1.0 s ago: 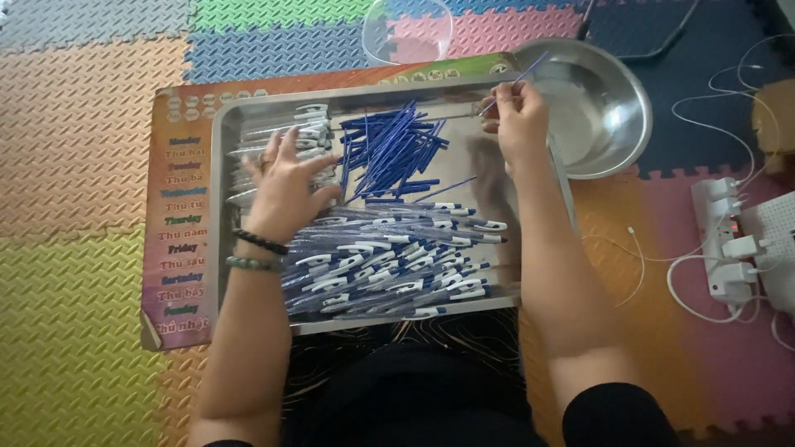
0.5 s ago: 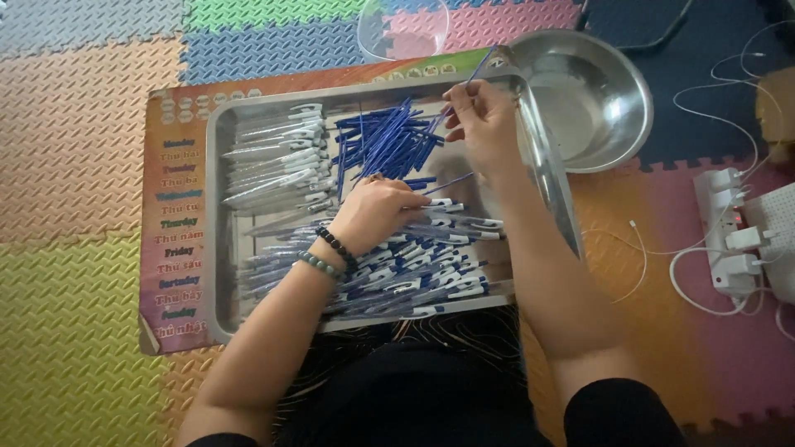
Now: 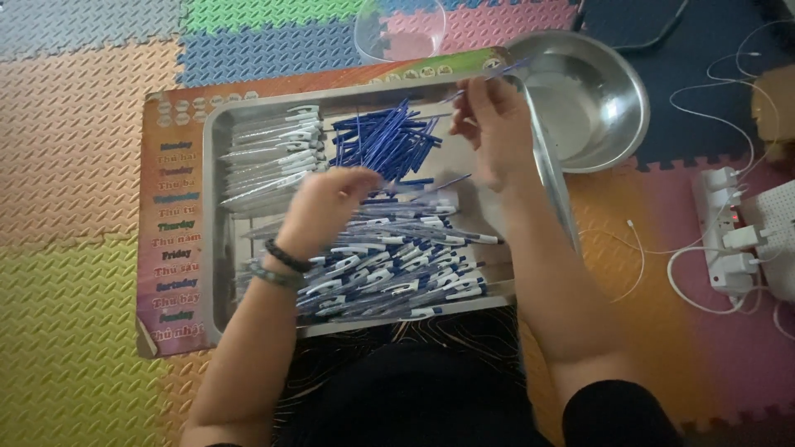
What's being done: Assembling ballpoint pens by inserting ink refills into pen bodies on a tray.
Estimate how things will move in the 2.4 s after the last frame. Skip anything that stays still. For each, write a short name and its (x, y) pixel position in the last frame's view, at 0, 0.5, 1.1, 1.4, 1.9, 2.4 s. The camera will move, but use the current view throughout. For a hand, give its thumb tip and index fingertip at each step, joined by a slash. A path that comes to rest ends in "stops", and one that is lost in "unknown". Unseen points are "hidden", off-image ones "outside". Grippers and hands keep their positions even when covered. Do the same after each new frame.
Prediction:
blue ink refill: (487, 79) (431, 113) (420, 137) (420, 147) (418, 152) (410, 169)
clear pen body with white clip: (388, 189) (381, 171) (371, 174) stops
left hand: (369, 186)/(382, 178) (360, 193)/(368, 176) (366, 183)/(372, 150) stops
right hand: (478, 84)/(464, 86) (422, 119)/(416, 135) (395, 148)/(397, 143) (381, 161)/(391, 155) (377, 165)/(388, 158) (378, 171)/(385, 167)

